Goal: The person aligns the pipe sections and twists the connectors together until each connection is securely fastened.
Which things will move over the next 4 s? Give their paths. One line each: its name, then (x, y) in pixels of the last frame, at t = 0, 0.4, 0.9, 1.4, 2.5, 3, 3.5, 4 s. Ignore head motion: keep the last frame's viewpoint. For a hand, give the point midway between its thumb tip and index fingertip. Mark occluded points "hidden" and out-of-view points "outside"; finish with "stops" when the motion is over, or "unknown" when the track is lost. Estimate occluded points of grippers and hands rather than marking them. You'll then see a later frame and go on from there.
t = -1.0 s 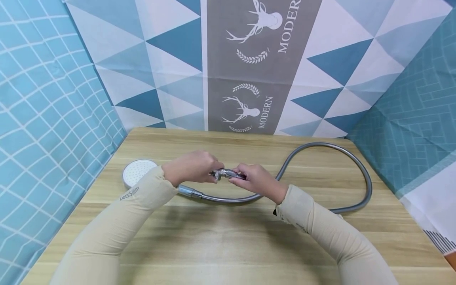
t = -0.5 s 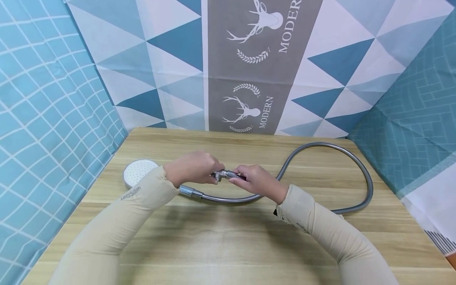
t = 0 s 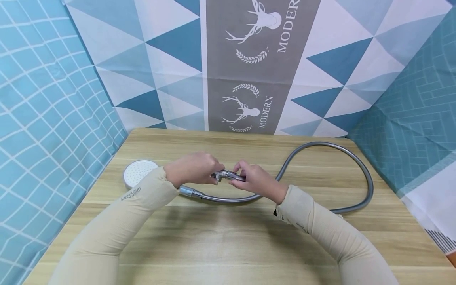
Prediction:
right hand: (229, 180) (230, 184) (230, 183) (227, 182) (225, 183) (222, 182) (220, 182) (221, 189)

